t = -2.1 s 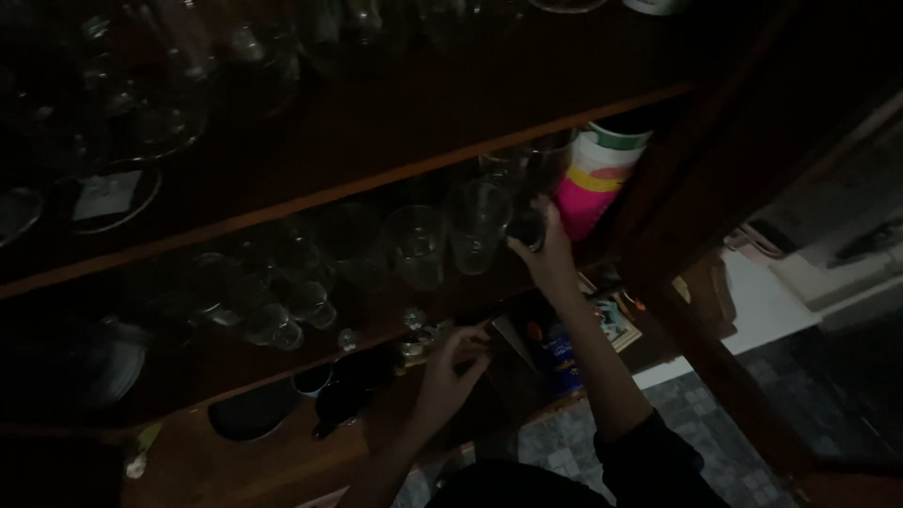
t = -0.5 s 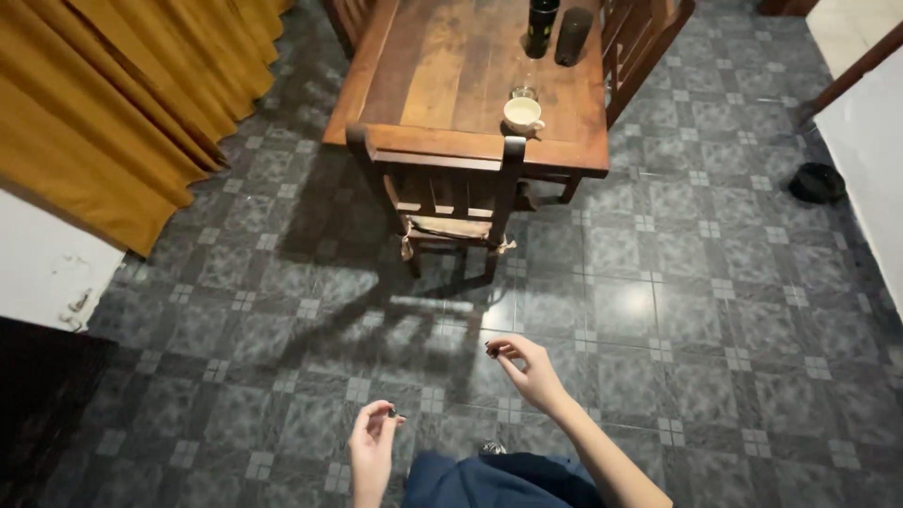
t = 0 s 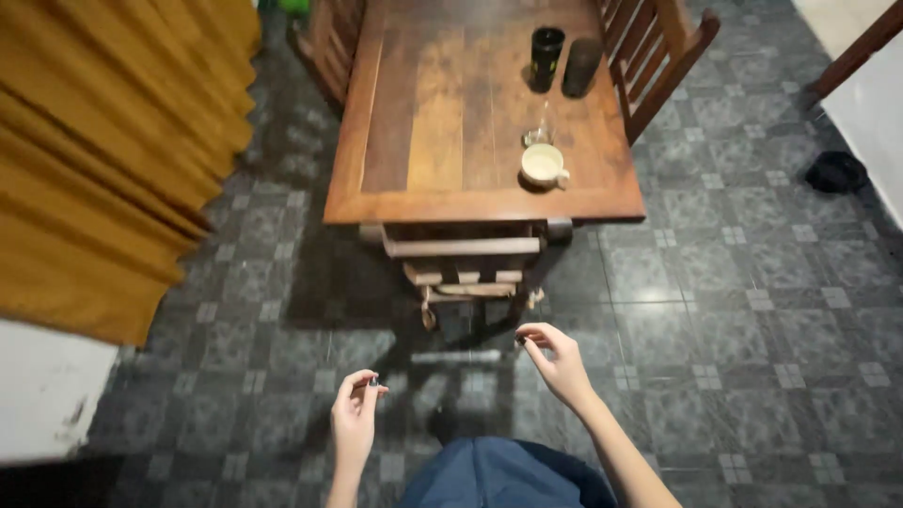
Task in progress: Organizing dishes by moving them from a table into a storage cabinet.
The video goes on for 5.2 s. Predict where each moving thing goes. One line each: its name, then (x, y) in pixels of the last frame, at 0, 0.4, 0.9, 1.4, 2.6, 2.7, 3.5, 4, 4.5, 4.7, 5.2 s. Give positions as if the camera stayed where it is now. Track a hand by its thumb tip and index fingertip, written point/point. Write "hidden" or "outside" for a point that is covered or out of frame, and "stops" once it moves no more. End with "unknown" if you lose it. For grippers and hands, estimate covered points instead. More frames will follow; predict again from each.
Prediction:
clear stemless glass: (538, 127) (538, 127) (536, 120) (541, 130) (442, 130) (443, 132) (418, 139) (366, 148) (425, 210) (478, 305) outside
black cup with green print: (545, 59) (545, 59) (545, 59) (545, 59) (547, 51) (547, 59) (491, 87) (457, 144) (515, 286) (529, 458) outside
dark smoky plastic cup: (580, 68) (580, 68) (580, 68) (580, 68) (586, 56) (588, 64) (528, 70) (492, 113) (611, 304) outside outside
left hand: (373, 379)/(375, 371) (362, 238)/(361, 231) (381, 161)/(382, 158) (431, 164)/(432, 161) (457, 135)/(435, 108) (456, 137)/(435, 110) (434, 146)/(412, 117) (376, 163)/(364, 124) (407, 241)/(434, 181) (447, 339)/(497, 286) outside
right hand: (528, 336)/(523, 326) (507, 203)/(507, 192) (519, 133)/(544, 113) (524, 125)/(561, 113) (557, 38)/(578, 38) (558, 43)/(582, 47) (511, 68)/(511, 67) (469, 121)/(471, 113) (538, 309)/(553, 286) outside/(570, 503) outside

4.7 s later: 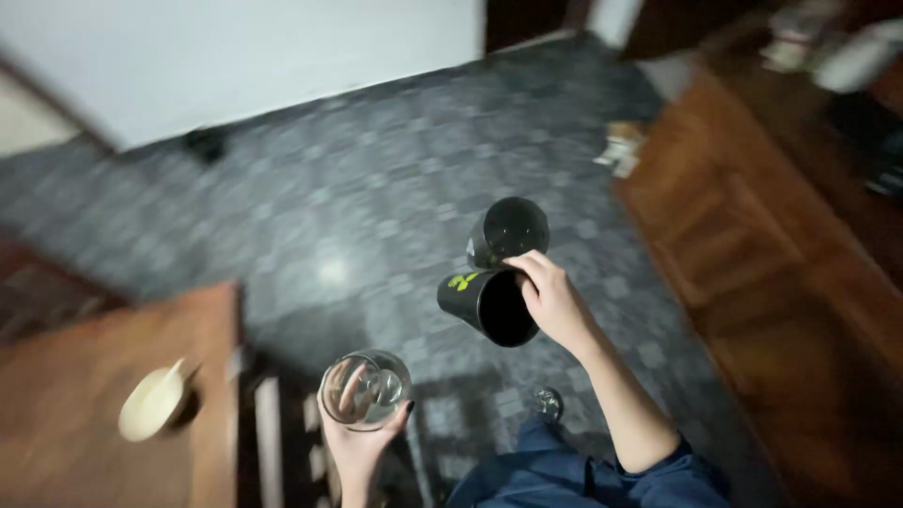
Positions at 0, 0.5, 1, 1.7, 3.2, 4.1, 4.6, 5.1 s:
clear stemless glass: (364, 389) (620, 254) (762, 201) (809, 172) (882, 159) outside (870, 241) (854, 250)
black cup with green print: (490, 305) (714, 278) (755, 233) (831, 144) (883, 163) outside outside outside
dark smoky plastic cup: (508, 233) (772, 242) (800, 207) (855, 150) hidden hidden hidden hidden
left hand: (408, 410)/(341, 369) (635, 288)/(615, 229) (728, 217)/(795, 172) (777, 178)/(835, 156) (877, 167)/(900, 149) outside (881, 220)/outside (863, 216)/(901, 214)
right hand: (524, 278)/(508, 261) (756, 267)/(755, 258) (795, 220)/(798, 218) (856, 145)/(849, 164) (871, 201)/(894, 183) outside outside outside

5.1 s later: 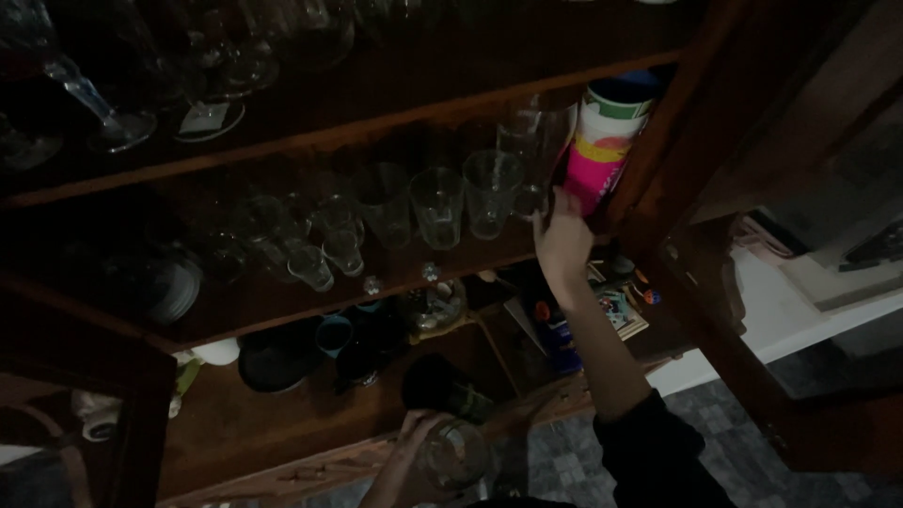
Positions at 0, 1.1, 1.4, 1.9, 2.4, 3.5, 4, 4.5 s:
left hand: (415, 420)/(424, 403) (433, 421)/(453, 410) (467, 465)/(458, 412) (453, 466)/(456, 412) (469, 481)/(457, 415) (432, 451)/(436, 415) (446, 465)/(439, 417) (464, 480)/(455, 410)
right hand: (540, 208)/(561, 185) (604, 146)/(619, 113) (597, 149)/(626, 100) (586, 149)/(617, 110) (537, 206)/(559, 177) (482, 237)/(520, 206) (534, 208)/(557, 185) (528, 218)/(545, 186)

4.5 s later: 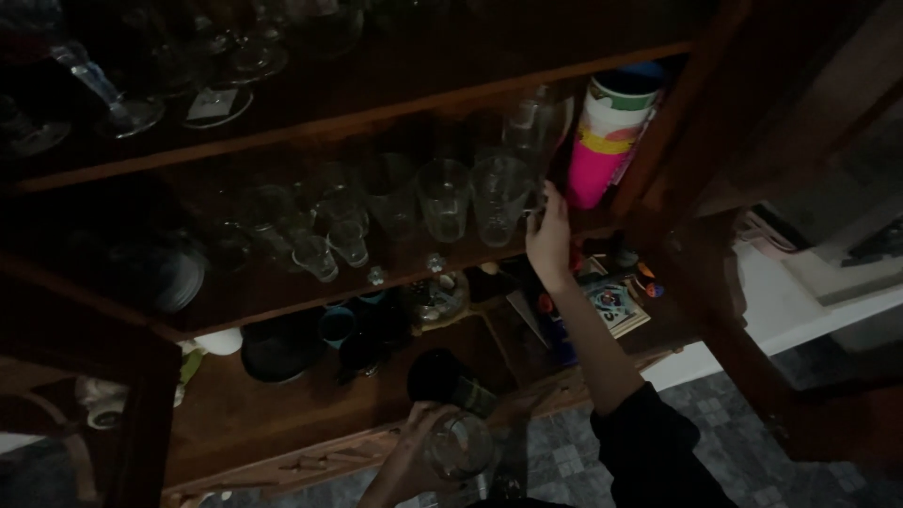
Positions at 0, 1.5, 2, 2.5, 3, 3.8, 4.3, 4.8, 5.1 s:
clear stemless glass: (457, 446) (464, 434) (485, 451) (481, 446) (467, 418) (489, 419) (483, 414) (464, 419) (463, 416)
black cup with green print: (450, 382) (447, 360) (477, 398) (500, 399) (522, 361) (519, 338) (601, 226) (596, 189) (596, 189)
stack of pink, white and blue cups: (610, 137) (588, 229) (523, 284) (496, 313) (542, 268) (542, 273) (613, 166) (611, 133) (611, 124)
left hand: (466, 473)/(457, 404) (443, 423)/(465, 391) (462, 481)/(498, 406) (468, 389)/(496, 397) (460, 460)/(485, 382) (495, 455)/(492, 371) (499, 449)/(482, 362) (483, 444)/(463, 371) (477, 438)/(458, 368)
right hand: (531, 212)/(549, 180) (546, 290)/(583, 247) (499, 357)/(507, 302) (515, 360)/(528, 300) (545, 315)/(550, 279) (520, 336)/(565, 267) (556, 218)/(642, 176) (556, 190)/(635, 167) (556, 211)/(626, 177)

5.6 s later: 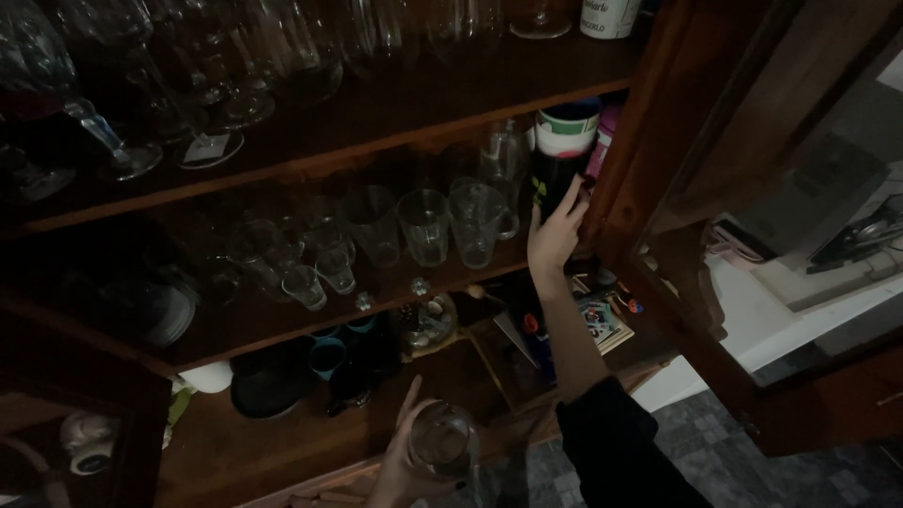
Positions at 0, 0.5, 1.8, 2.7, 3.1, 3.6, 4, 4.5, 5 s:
clear stemless glass: (443, 439) (445, 445) (422, 367) (447, 51) (443, 67) (443, 67) hidden hidden hidden
wood-framed glass cabinet door: (779, 226) (779, 226) (779, 226) (779, 226) (779, 226) (880, 200) (797, 236) (493, 184) (424, 219)
wood-framed glass cabinet door: (78, 430) (78, 430) (78, 430) (78, 430) (78, 430) (78, 430) (78, 430) (78, 430) outside
left hand: (460, 468)/(441, 395) (464, 472)/(442, 401) (448, 404)/(416, 340) (403, 403)/(386, 373) (403, 402)/(404, 387) (480, 433)/(477, 410) (444, 447)/(438, 426) outside outside
right hand: (537, 204)/(580, 175) (498, 233)/(524, 200) (474, 324)/(472, 272) (416, 102)/(485, 19) (424, 119)/(505, 37) outside (779, 434)/(770, 392) (441, 301)/(446, 288) (426, 260)/(425, 251)

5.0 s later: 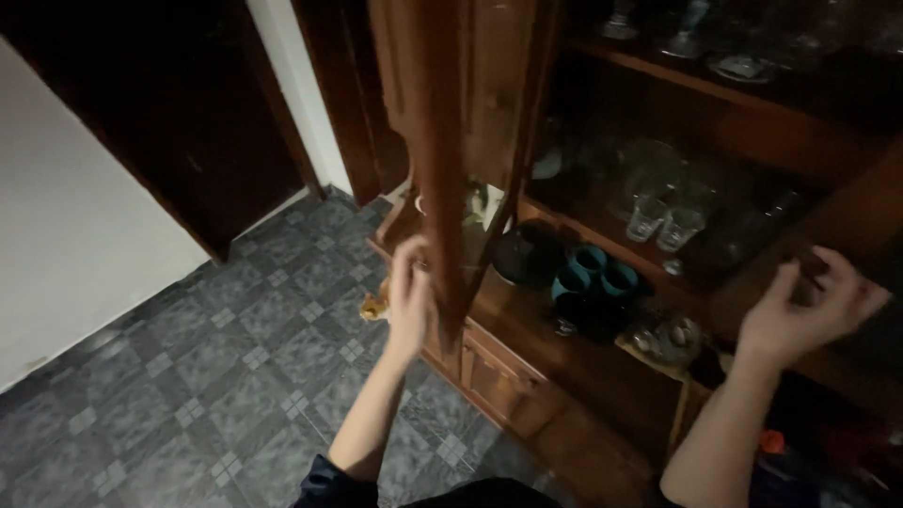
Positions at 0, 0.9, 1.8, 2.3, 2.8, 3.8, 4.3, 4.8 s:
wood-framed glass cabinet door: (840, 240) outside outside hidden hidden hidden hidden hidden
wood-framed glass cabinet door: (459, 141) (648, 107) (656, 124) (623, 139) hidden hidden hidden hidden
left hand: (425, 266)/(426, 241) (739, 223)/(740, 204) (717, 254)/(719, 195) (446, 384)/(439, 361) outside outside outside outside
right hand: (798, 272)/(812, 263) (790, 247)/(810, 232) (784, 255)/(831, 250) (672, 257)/(724, 240) (462, 336)/(466, 320) outside outside outside

